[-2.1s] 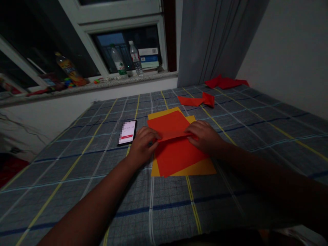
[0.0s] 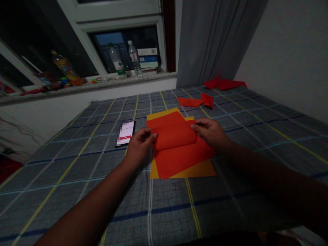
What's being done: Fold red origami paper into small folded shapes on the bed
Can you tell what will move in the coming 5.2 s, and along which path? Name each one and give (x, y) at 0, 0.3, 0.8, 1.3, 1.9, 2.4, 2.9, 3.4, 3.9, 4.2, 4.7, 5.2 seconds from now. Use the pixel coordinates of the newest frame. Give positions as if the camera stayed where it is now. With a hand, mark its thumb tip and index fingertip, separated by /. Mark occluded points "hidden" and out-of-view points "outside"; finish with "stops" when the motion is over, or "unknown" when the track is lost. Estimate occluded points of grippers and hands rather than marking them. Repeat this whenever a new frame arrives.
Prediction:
left hand: (157, 135)/(154, 133) (157, 135)/(154, 134) (157, 135)/(154, 133) (173, 150)/(176, 141) (173, 154)/(175, 154) (172, 160)/(178, 160) stops
right hand: (189, 126)/(191, 125) (189, 126)/(190, 126) (189, 126)/(190, 126) (185, 137)/(181, 136) (183, 151)/(182, 150) (190, 144)/(186, 147) (181, 129)/(178, 131) (189, 141)/(190, 143) (181, 126)/(180, 128) (185, 145)/(180, 145) (184, 141)/(182, 143) (184, 132)/(181, 133)

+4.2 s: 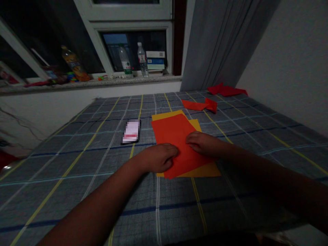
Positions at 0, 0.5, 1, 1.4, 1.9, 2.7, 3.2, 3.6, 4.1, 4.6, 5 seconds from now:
red origami paper sheet: (179, 141) (179, 141) (180, 142) (179, 142) (179, 142) (179, 140) (184, 136) (181, 144) (180, 143) stops
left hand: (172, 161)/(179, 160) (180, 163)/(184, 158) (181, 163)/(184, 157) (184, 165)/(184, 161) (180, 164)/(184, 152) (177, 154)/(176, 157) (185, 159)/(184, 146) (175, 157)/(180, 153) (177, 153)/(181, 154) (178, 152)/(182, 148) (177, 148)/(179, 147)
right hand: (190, 145)/(185, 146) (188, 142)/(187, 144) (189, 133)/(186, 134) (192, 150)/(188, 150) (190, 139)/(184, 134) (187, 146)/(181, 128) (198, 139)/(191, 141) (196, 150)/(190, 152) (190, 143)/(192, 146) (186, 141)/(186, 137) (183, 149)/(177, 141)

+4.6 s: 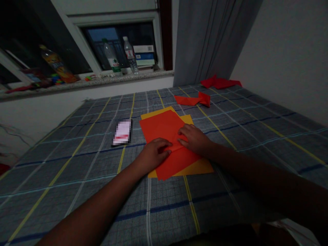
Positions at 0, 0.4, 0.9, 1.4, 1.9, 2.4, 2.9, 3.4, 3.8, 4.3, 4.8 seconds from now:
left hand: (170, 152)/(174, 147) (168, 147)/(171, 146) (168, 150)/(170, 146) (165, 153)/(169, 146) (167, 151)/(169, 148) (167, 152)/(172, 143) (167, 152)/(171, 142) (167, 153)/(171, 140) (166, 152)/(170, 138) (167, 152)/(171, 139) (167, 146)/(164, 136)
right hand: (179, 139)/(179, 136) (175, 148)/(169, 140) (175, 153)/(170, 141) (175, 153)/(170, 141) (175, 153)/(171, 141) (175, 153)/(170, 141) (176, 153)/(173, 140) (177, 152)/(173, 140) (174, 159)/(170, 152) (191, 139)/(193, 142) (179, 147)/(169, 139)

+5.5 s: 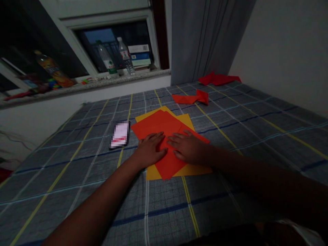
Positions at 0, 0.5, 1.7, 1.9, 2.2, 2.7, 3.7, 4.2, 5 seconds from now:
left hand: (166, 149)/(165, 136) (166, 149)/(166, 137) (159, 147)/(163, 140) (165, 146)/(166, 142) (168, 154)/(169, 145) (168, 153)/(168, 142) (168, 153)/(167, 141) (168, 154)/(166, 140) (147, 141)/(146, 134)
right hand: (174, 153)/(167, 144) (184, 131)/(181, 128) (173, 157)/(168, 146) (174, 152)/(167, 146) (174, 153)/(168, 145) (173, 152)/(168, 143) (170, 156)/(166, 141) (171, 159)/(165, 140) (171, 158)/(165, 144)

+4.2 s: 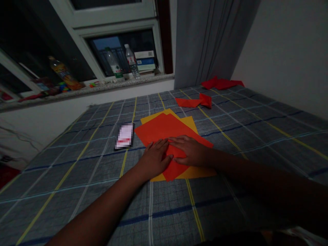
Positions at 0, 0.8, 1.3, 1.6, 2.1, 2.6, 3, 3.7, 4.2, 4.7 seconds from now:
red origami paper sheet: (169, 143) (167, 144) (169, 142) (169, 141) (169, 143) (173, 145) (176, 150) (176, 155) (172, 149) (171, 148)
left hand: (172, 155)/(170, 142) (151, 142)/(150, 135) (170, 155)/(172, 154) (180, 165)/(172, 152) (174, 158)/(174, 144) (160, 156)/(169, 151) (162, 157)/(171, 153) (167, 160)/(174, 153) (165, 153)/(168, 144) (164, 150)/(164, 152)
right hand: (174, 160)/(169, 142) (175, 159)/(169, 145) (177, 153)/(168, 145) (180, 151)/(169, 145) (184, 140)/(175, 136) (186, 136)/(179, 133) (184, 137)/(179, 135) (182, 147)/(174, 145) (181, 155)/(178, 146) (183, 159)/(178, 148)

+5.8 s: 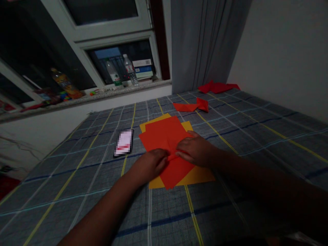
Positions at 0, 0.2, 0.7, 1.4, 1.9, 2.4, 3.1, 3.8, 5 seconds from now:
red origami paper sheet: (171, 153) (170, 150) (169, 152) (169, 150) (169, 150) (168, 151) (169, 150) (166, 151) (172, 146)
left hand: (166, 159)/(171, 157) (164, 153)/(167, 151) (166, 157)/(169, 154) (164, 155)/(169, 150) (165, 155)/(168, 149) (165, 156)/(167, 145) (168, 158)/(170, 149) (165, 155)/(153, 153) (172, 159)/(167, 152)
right hand: (178, 153)/(177, 152) (179, 148)/(173, 147) (178, 157)/(172, 151) (173, 149)/(172, 146) (174, 152)/(171, 151) (174, 157)/(169, 150) (174, 157)/(169, 146) (175, 156)/(169, 146) (187, 140)/(192, 141)

